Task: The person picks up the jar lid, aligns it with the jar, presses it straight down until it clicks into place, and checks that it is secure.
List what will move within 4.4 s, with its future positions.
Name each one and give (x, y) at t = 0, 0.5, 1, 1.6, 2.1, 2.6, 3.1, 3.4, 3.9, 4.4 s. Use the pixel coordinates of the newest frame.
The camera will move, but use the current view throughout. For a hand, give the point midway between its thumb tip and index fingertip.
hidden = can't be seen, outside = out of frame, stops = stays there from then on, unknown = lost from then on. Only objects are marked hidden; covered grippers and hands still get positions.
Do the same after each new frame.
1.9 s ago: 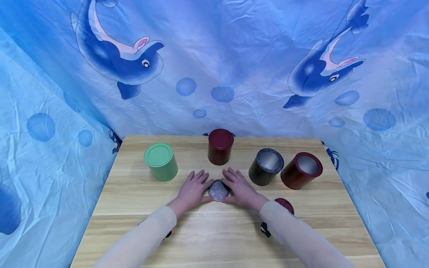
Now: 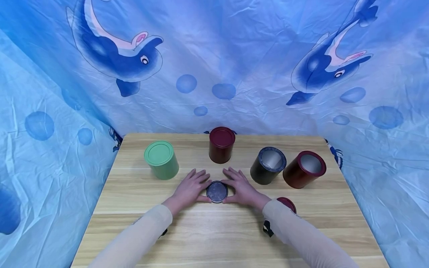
black round tin lid: (217, 192) (216, 192) (219, 182) (235, 170) (247, 165) (255, 160) (263, 159) (266, 158) (271, 158) (271, 159)
left hand: (208, 193) (206, 193) (209, 184) (223, 170) (237, 165) (245, 159) (253, 157) unknown
right hand: (217, 193) (217, 194) (221, 184) (237, 172) (250, 167) (259, 162) (267, 160) (270, 160) (274, 160) (275, 162)

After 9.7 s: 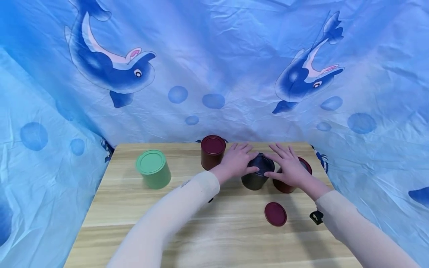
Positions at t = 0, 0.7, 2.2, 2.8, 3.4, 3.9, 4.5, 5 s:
dark red round tin lid: (276, 214) (276, 214) (276, 214) (276, 214) (276, 214) (274, 215) (272, 217) (265, 219)
left hand: (256, 162) (250, 172) (252, 205) (257, 214) (260, 217) (260, 218) stops
right hand: (263, 165) (263, 176) (271, 207) (272, 217) (277, 220) (277, 220) (274, 222) (267, 223)

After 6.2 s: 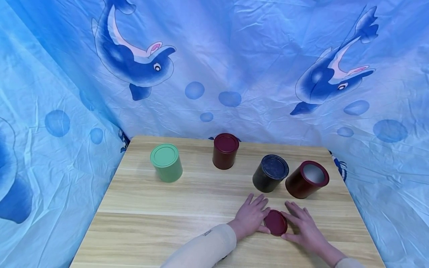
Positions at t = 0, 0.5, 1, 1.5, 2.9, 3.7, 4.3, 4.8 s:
dark red round tin lid: (276, 223) (273, 222) (272, 219) (271, 216) (293, 189) (306, 179) (312, 173) (314, 171)
left hand: (267, 223) (265, 223) (264, 220) (263, 217) (284, 187) (299, 178) (304, 173) (307, 170)
right hand: (279, 227) (276, 225) (276, 224) (275, 220) (298, 194) (313, 185) (319, 180) (321, 177)

